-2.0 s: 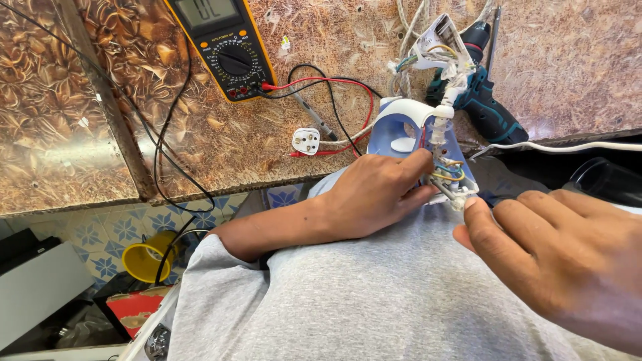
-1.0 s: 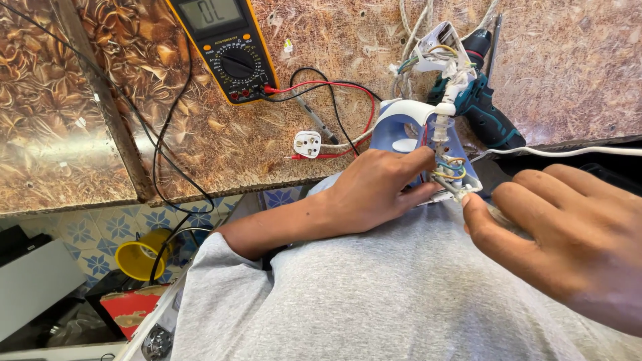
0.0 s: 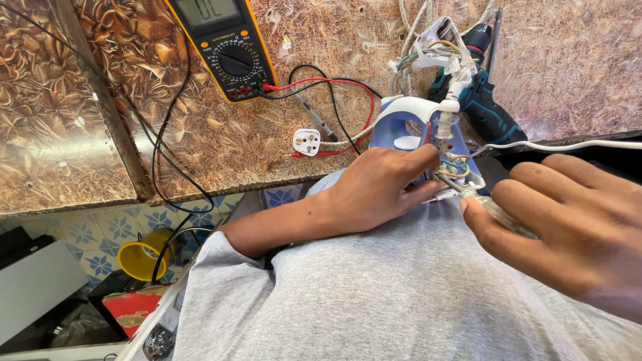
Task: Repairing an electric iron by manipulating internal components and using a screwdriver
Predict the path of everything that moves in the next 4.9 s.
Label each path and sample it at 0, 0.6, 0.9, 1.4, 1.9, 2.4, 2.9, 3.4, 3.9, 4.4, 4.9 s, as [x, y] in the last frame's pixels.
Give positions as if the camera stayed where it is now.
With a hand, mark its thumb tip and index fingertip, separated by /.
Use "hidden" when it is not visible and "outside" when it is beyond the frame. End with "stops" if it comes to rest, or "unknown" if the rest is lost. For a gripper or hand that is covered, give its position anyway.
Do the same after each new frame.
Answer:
blue and white electric iron: [423, 145] [440, 151] [426, 145] [384, 126] [393, 131] [466, 161] [462, 179] [467, 190] [463, 188] [467, 186] [470, 186]
clear-handled tester screwdriver: [471, 197] [503, 221] [496, 216] [486, 190] [445, 176] [559, 166] [554, 171] [562, 189] [541, 187] [529, 199] [504, 250]
white plastic iron rear cover: [441, 45] [452, 57] [454, 56] [425, 55] [449, 57] [472, 43] [460, 62] [460, 62] [433, 88] [371, 107] [372, 122]
left hand: [443, 188]/[424, 173] [469, 203]/[455, 185] [460, 198]/[452, 184] [412, 169]/[422, 168] [425, 182]/[431, 170] [443, 183]/[457, 166] [454, 195]/[444, 184] [451, 207]/[483, 157] [437, 207]/[483, 135] [457, 219]/[490, 149] [461, 228]/[499, 149]
right hand: [484, 224]/[470, 206] [509, 238]/[503, 217] [496, 227]/[487, 204] [504, 210]/[489, 203] [424, 174]/[424, 146] [511, 164]/[503, 130] [509, 162]/[496, 155] [514, 171]/[499, 165] [507, 165]/[492, 146] [510, 186]/[506, 159] [536, 288]/[517, 251]

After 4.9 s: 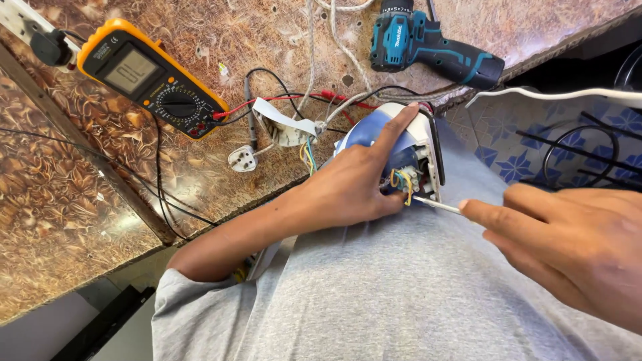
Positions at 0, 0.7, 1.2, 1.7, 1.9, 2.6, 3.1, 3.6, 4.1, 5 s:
blue and white electric iron: [396, 152] [413, 141] [412, 140] [401, 134] [398, 135] [400, 131] [406, 120] [390, 116] [387, 112] [377, 101]
clear-handled tester screwdriver: [449, 209] [453, 198] [452, 197] [450, 196] [447, 194] [454, 175] [485, 156] [482, 153] [465, 145] [455, 130]
white plastic iron rear cover: [284, 123] [295, 119] [295, 124] [293, 127] [292, 127] [293, 129] [290, 138] [290, 145] [292, 148] [287, 145]
left hand: [400, 199]/[415, 103] [414, 186]/[418, 94] [421, 184]/[424, 90] [415, 181]/[416, 89] [414, 180]/[413, 90] [430, 157]/[405, 78] [425, 131]/[410, 75] [421, 124]/[406, 78] [415, 114]/[399, 69] [397, 98]/[388, 82]
right hand: [491, 242]/[463, 207] [485, 236]/[464, 201] [492, 232]/[480, 209] [501, 237]/[470, 187] [491, 238]/[464, 187] [476, 203]/[507, 199] [482, 165]/[491, 154] [489, 167]/[484, 149] [484, 165]/[476, 138] [463, 137]/[438, 110]

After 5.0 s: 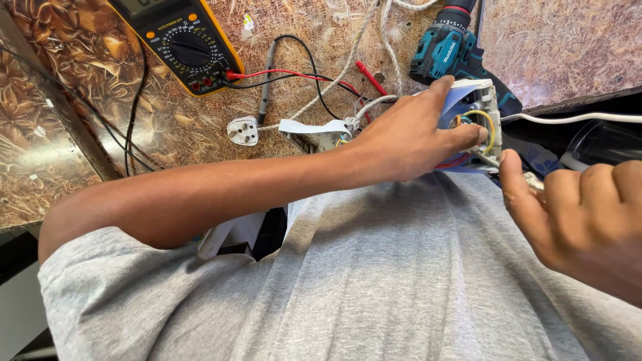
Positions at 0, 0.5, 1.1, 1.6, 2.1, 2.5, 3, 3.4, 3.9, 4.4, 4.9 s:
blue and white electric iron: [446, 125] [420, 147] [430, 152] [434, 154] [436, 149] [433, 149] [425, 151] [423, 150] [424, 150] [426, 153] [429, 154]
clear-handled tester screwdriver: [517, 175] [473, 187] [486, 197] [490, 206] [485, 198] [485, 202] [480, 206] [483, 206] [488, 207] [484, 202] [493, 206]
left hand: [480, 132]/[455, 108] [442, 152]/[449, 96] [442, 161]/[460, 104] [448, 165]/[464, 107] [456, 160]/[462, 100] [452, 157]/[463, 102] [445, 158]/[456, 106] [443, 157]/[457, 104] [444, 157]/[458, 105] [446, 161]/[459, 108] [447, 162]/[462, 109]
right hand: [522, 184]/[505, 153] [514, 219]/[491, 205] [490, 228]/[503, 205] [470, 238]/[523, 216] [473, 248]/[500, 204] [482, 247]/[501, 211] [486, 245]/[493, 216] [492, 234]/[490, 220] [496, 231]/[487, 223] [487, 245]/[500, 210] [509, 229]/[503, 218]

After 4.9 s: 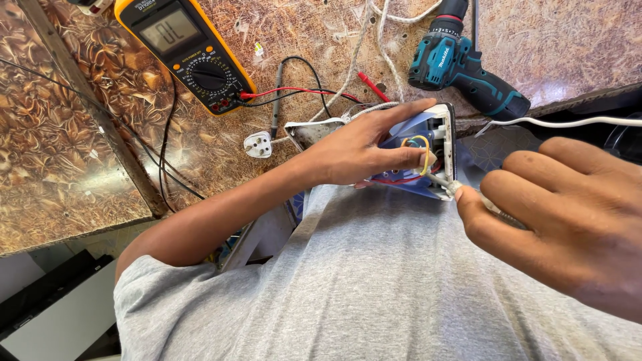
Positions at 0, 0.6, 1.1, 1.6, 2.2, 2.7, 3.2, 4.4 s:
clear-handled tester screwdriver: [457, 190] [462, 191] [467, 194] [464, 194] [466, 193] [470, 192] [468, 189] [474, 192]
left hand: [423, 154]/[440, 105] [426, 152]/[441, 104] [425, 154]/[441, 104] [428, 155]/[440, 105] [430, 158]/[443, 105] [432, 154]/[443, 104] [435, 151]/[445, 101] [437, 155]/[448, 105]
right hand: [474, 210]/[468, 200] [454, 231]/[484, 205] [478, 207]/[462, 200] [471, 211]/[474, 203] [455, 236]/[481, 195] [476, 205]/[481, 207] [462, 232]/[487, 196] [485, 211]/[482, 205]

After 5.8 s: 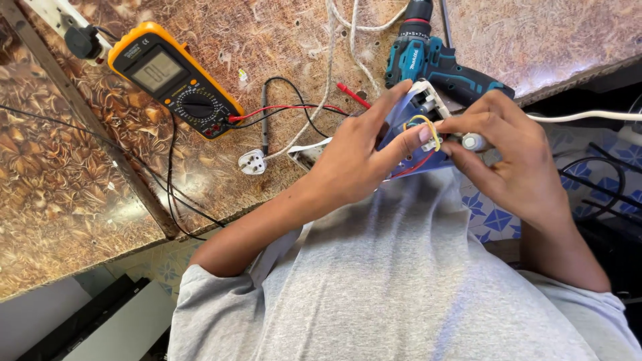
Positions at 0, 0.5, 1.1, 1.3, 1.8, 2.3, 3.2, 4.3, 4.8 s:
blue and white electric iron: [413, 135] [435, 136] [418, 139] [418, 141] [415, 144] [413, 145] [414, 142] [415, 130] [389, 151]
clear-handled tester screwdriver: [472, 142] [500, 100] [509, 89] [509, 90] [505, 96] [502, 94] [498, 94] [518, 152] [492, 202]
white plastic iron rear cover: [308, 154] [302, 148] [281, 133] [277, 139] hidden hidden [321, 173] [311, 85] [311, 74]
left hand: [426, 131]/[415, 84] [455, 118]/[473, 115] [451, 118]/[440, 121] [456, 127]/[449, 124] [447, 131]/[449, 123] [445, 127]/[446, 116] [443, 124]/[422, 119] [413, 170]/[395, 128] [400, 192]/[390, 128]
right hand: [444, 143]/[438, 125] [464, 103]/[463, 102] [466, 92]/[466, 90] [468, 96]/[467, 92] [463, 100]/[466, 98] [460, 96]/[462, 94] [454, 94]/[454, 96] [466, 141]/[482, 137] [437, 198]/[438, 186]

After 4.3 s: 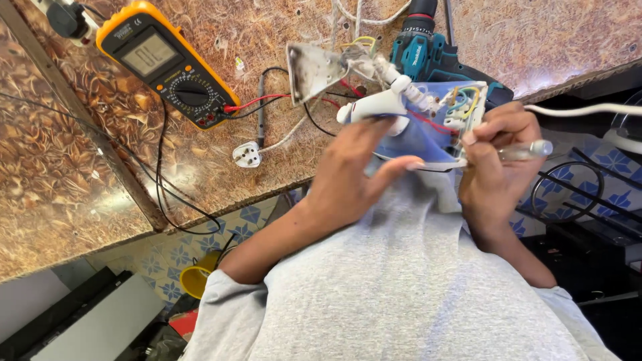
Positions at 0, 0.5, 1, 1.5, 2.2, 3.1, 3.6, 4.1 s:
blue and white electric iron: [419, 125] [393, 145] [392, 141] [387, 139] stops
clear-handled tester screwdriver: [522, 151] [496, 200] [482, 255] [450, 254] [445, 250] [438, 243] [443, 235] [429, 241]
white plastic iron rear cover: [316, 72] [317, 60] [393, 44] [405, 55] [402, 57] [427, 64] [423, 68] [422, 69]
left hand: [417, 166]/[399, 122] [403, 187]/[395, 122] [414, 227]/[422, 171] [414, 224]/[431, 168] [412, 222]/[426, 164] [413, 217]/[426, 159] [410, 219]/[423, 155] [410, 217]/[417, 163]
right hand: [469, 138]/[486, 135] [440, 194]/[441, 182] [434, 233]/[436, 222] [425, 232]/[428, 220] [417, 221]/[423, 214] [421, 223]/[409, 204] [421, 216]/[406, 197] [419, 218]/[403, 203]

